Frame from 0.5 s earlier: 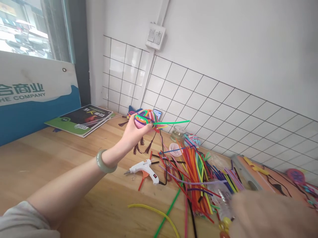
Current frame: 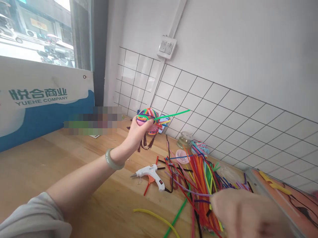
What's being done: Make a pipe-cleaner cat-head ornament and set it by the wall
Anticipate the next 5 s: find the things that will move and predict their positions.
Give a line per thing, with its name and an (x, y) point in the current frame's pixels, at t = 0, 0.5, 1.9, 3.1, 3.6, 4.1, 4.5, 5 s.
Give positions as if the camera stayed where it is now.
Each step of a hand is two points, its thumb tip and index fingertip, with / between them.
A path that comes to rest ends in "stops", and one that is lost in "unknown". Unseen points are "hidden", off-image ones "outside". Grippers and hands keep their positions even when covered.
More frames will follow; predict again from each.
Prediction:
multicolored pipe-cleaner ball ornament with tassels: (148, 121) hidden (170, 143) (165, 136) (165, 136) (170, 143) stops
green pipe cleaner: (173, 115) hidden (208, 158) (195, 144) (196, 145) (206, 156) (211, 159) (208, 162)

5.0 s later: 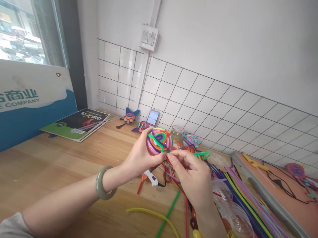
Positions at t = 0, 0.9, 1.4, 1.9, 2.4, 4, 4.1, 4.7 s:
multicolored pipe-cleaner ball ornament with tassels: (160, 141) (151, 133) (154, 140) (142, 128) (147, 130) hidden hidden (156, 140)
green pipe cleaner: (195, 154) (175, 119) (182, 128) (163, 111) (171, 120) hidden hidden (187, 149)
left hand: (166, 153)/(157, 130) (153, 129)/(158, 133) (159, 137)/(162, 139) (144, 123)/(148, 123) (150, 128)/(151, 126) unknown
right hand: (169, 156)/(169, 159) (163, 187)/(171, 205) (152, 156)/(151, 158) unknown

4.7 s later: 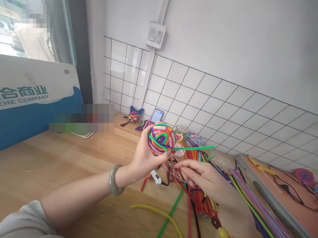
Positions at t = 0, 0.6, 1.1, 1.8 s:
left hand: (170, 150)/(157, 126) (167, 150)/(157, 123) (169, 151)/(154, 121) (169, 140)/(163, 134)
right hand: (181, 166)/(173, 169) (178, 171)/(172, 167) (178, 167)/(173, 165) (175, 159)/(173, 154)

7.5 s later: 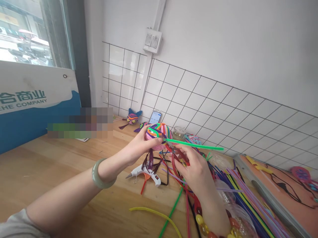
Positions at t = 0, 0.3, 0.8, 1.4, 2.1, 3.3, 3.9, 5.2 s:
multicolored pipe-cleaner ball ornament with tassels: (158, 136) (159, 137) (160, 139) (159, 138) (154, 133) (167, 148) (169, 150) (166, 147)
green pipe cleaner: (195, 145) (197, 148) (201, 151) (189, 178) (143, 196) stops
red-handled scissors: (175, 155) (175, 156) (175, 156) (174, 156) (168, 185) stops
left hand: (163, 137)/(159, 129) (165, 140)/(160, 130) (166, 142)/(160, 133) (167, 141)/(160, 133) (160, 133)/(155, 128) (175, 158)/(170, 140) (176, 161)/(171, 141) (173, 153)/(166, 140)
right hand: (175, 157)/(173, 147) (176, 156)/(175, 147) (175, 158)/(175, 150) (176, 158)/(175, 149) (171, 185)/(163, 184) (177, 157)/(179, 162) (179, 158)/(181, 162) (177, 155)/(177, 159)

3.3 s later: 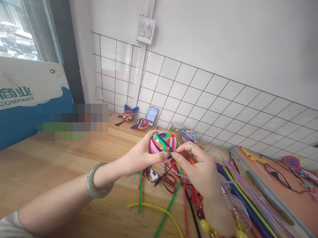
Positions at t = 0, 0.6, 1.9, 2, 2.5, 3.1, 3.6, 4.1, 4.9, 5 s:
multicolored pipe-cleaner ball ornament with tassels: (163, 144) (165, 146) (162, 143) (162, 143) (162, 141) (162, 138) (162, 138) (161, 137) (145, 120) (145, 119)
left hand: (171, 153)/(166, 136) (172, 157)/(167, 136) (169, 149)/(163, 136) (169, 149)/(163, 137) (167, 145)/(164, 132) (168, 149)/(163, 128) (168, 149)/(162, 128) (167, 147)/(161, 127) (151, 123)/(143, 112) (152, 123)/(143, 111)
right hand: (173, 152)/(176, 157) (175, 154)/(177, 158) (173, 150)/(173, 155) (173, 151)/(173, 155) (181, 147)/(178, 150) (173, 151)/(172, 154) (170, 151)/(168, 158) (170, 152)/(168, 158) (172, 150)/(174, 150) (171, 150)/(173, 149)

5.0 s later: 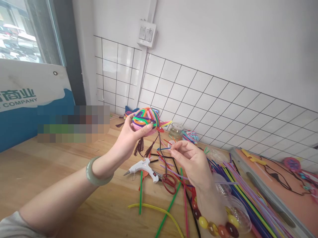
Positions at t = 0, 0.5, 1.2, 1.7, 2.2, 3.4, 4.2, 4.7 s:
multicolored pipe-cleaner ball ornament with tassels: (146, 120) (148, 124) (140, 130) (143, 140) (140, 143) stops
left hand: (153, 124)/(144, 112) (155, 127)/(150, 117) (144, 138)/(138, 125) (146, 148)/(142, 136) (137, 138)/(132, 131) (134, 169)/(130, 173) (131, 176)/(128, 178) (118, 144)/(112, 130)
right hand: (172, 150)/(173, 149) (171, 148)/(176, 154) (170, 146)/(173, 146) (167, 145)/(169, 143) (161, 148)/(166, 146) (129, 167)/(141, 174) (135, 164)/(142, 174) (157, 156)/(154, 158)

